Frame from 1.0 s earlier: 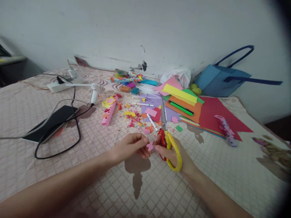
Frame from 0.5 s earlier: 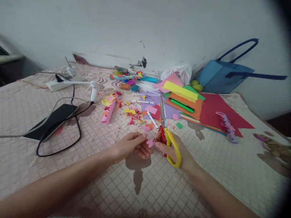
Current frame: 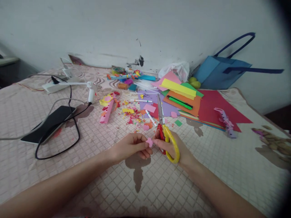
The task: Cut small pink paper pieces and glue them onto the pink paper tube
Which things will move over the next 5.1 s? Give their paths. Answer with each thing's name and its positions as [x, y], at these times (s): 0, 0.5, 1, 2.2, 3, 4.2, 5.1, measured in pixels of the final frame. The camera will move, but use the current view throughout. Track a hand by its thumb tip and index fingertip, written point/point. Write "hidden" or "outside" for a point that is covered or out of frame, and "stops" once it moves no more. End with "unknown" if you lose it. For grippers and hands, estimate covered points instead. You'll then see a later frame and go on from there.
scissors with yellow and red handles: [165, 134] [163, 134] [161, 133] [163, 132] [158, 127] [160, 127] [161, 128]
small pink paper flower: [150, 142] [150, 143] [150, 140] [150, 139] [145, 133] [147, 135] [145, 135]
left hand: [152, 145]/[149, 148] [152, 140]/[149, 147] [152, 143]/[148, 146] [148, 137]/[144, 140] [142, 130]/[143, 136] [145, 136]/[144, 133] [146, 134]/[142, 137]
right hand: [154, 141]/[156, 139] [153, 141]/[156, 140] [150, 141]/[155, 139] [153, 139]/[156, 137] [147, 133]/[150, 131] [148, 132]/[151, 131] [149, 130]/[152, 133]

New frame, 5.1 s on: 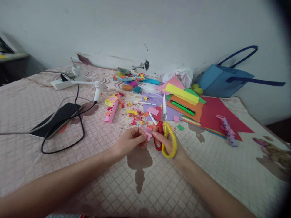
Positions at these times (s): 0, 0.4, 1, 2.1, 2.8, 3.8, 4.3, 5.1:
scissors with yellow and red handles: [165, 131] [164, 131] [165, 131] [162, 133] [162, 133] [164, 132] [168, 130] [174, 126]
small pink paper flower: [149, 136] [148, 136] [150, 137] [148, 137] [149, 137] [149, 136] [145, 129] [131, 117]
left hand: [150, 135]/[146, 139] [148, 133]/[147, 139] [150, 136]/[146, 139] [150, 137]/[146, 140] [150, 137]/[146, 140] [144, 127]/[147, 133] [146, 130]/[142, 133] [134, 118]/[131, 119]
right hand: [153, 132]/[155, 135] [151, 135]/[155, 134] [152, 135]/[155, 135] [150, 138]/[152, 138] [150, 138]/[153, 137] [152, 137]/[155, 135] [156, 132]/[158, 133] [162, 127]/[166, 128]

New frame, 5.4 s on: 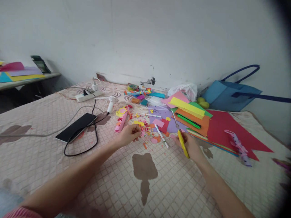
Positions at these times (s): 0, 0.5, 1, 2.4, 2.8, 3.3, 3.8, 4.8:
scissors with yellow and red handles: [181, 136] [189, 137] [189, 137] [192, 136] [192, 137] [190, 137] [189, 140] [189, 140]
small pink paper flower: [141, 133] [147, 113] [152, 112] hidden hidden hidden hidden hidden
small pink paper square: [173, 136] [173, 136] [173, 136] [173, 136] [173, 136] [173, 134] [164, 141] [163, 148]
left hand: [143, 133]/[140, 134] [148, 117]/[147, 118] [150, 117]/[151, 117] [160, 124]/[160, 126] [168, 129]/[170, 128] [172, 132]/[173, 132] [163, 141]/[162, 138] [158, 149]/[163, 149]
right hand: [174, 138]/[177, 138] [187, 139]/[190, 135] [187, 138]/[191, 135] [190, 138]/[194, 138] [190, 138]/[194, 138] [188, 139]/[191, 136] [178, 136]/[177, 135] [166, 146]/[167, 146]

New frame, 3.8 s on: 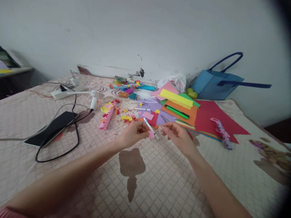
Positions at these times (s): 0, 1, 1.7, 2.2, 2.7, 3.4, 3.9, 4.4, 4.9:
small pink paper square: [151, 134] [150, 143] stops
left hand: [150, 135]/[149, 132] [145, 144]/[150, 143] [148, 141]/[148, 140] [148, 142]/[148, 140] [149, 142]/[149, 141] [149, 141]/[147, 137] [150, 142]/[149, 141] stops
right hand: [165, 129]/[164, 127] [153, 140]/[153, 140] [151, 142]/[152, 139] [152, 142]/[152, 140] stops

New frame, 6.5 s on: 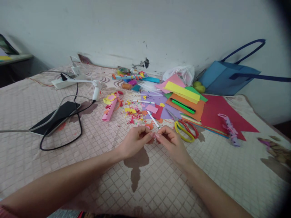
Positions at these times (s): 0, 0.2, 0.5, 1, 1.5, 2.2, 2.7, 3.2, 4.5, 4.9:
scissors with yellow and red handles: [182, 127] [182, 127] [182, 127] [182, 127] [182, 127] [182, 127] [182, 127] [182, 127] [179, 125] [181, 120]
small pink paper square: [155, 134] [155, 135] [154, 138] [155, 134] [154, 132] [153, 133] [152, 137] [153, 135] [147, 129] [150, 129]
left hand: [154, 134]/[153, 140] [153, 134]/[151, 140] [157, 138]/[153, 143] [154, 134]/[150, 139] [153, 133]/[150, 138] [153, 134]/[150, 139] [152, 136]/[149, 141] [154, 137]/[150, 140] [151, 129]/[147, 132] [153, 130]/[149, 133]
right hand: [157, 134]/[158, 139] [157, 134]/[158, 139] [156, 135]/[157, 140] [157, 133]/[157, 140] [157, 133]/[157, 138] [156, 134]/[157, 139] [154, 136]/[156, 141] [153, 137]/[156, 140] [179, 129]/[187, 127] [170, 125]/[172, 122]

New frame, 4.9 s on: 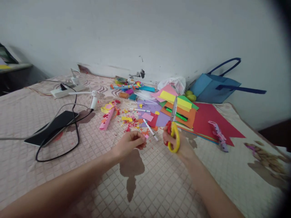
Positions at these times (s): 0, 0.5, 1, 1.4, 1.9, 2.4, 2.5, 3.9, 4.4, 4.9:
scissors with yellow and red handles: [173, 128] [160, 138] [160, 140] [151, 149] [146, 151] [145, 151] [145, 151] [146, 151] [147, 151] [158, 142]
small pink paper square: [145, 138] [149, 143] [149, 142] [140, 130] [136, 125] [136, 125] [136, 125] [136, 124] [136, 124] [144, 134]
left hand: [148, 139]/[144, 142] [151, 144]/[147, 147] [149, 141]/[146, 145] [140, 127]/[138, 131] [136, 124]/[136, 129] [135, 124]/[136, 129] [135, 124]/[136, 129] [136, 124]/[136, 128] [135, 123]/[136, 128] [145, 135]/[143, 140]
right hand: [163, 134]/[166, 131] [150, 142]/[154, 141] [150, 141]/[154, 141] [146, 148]/[147, 155] [141, 152]/[145, 158] [141, 152]/[145, 157] [141, 152]/[145, 157] [141, 152]/[146, 157] [140, 155]/[146, 157] [150, 143]/[154, 149]

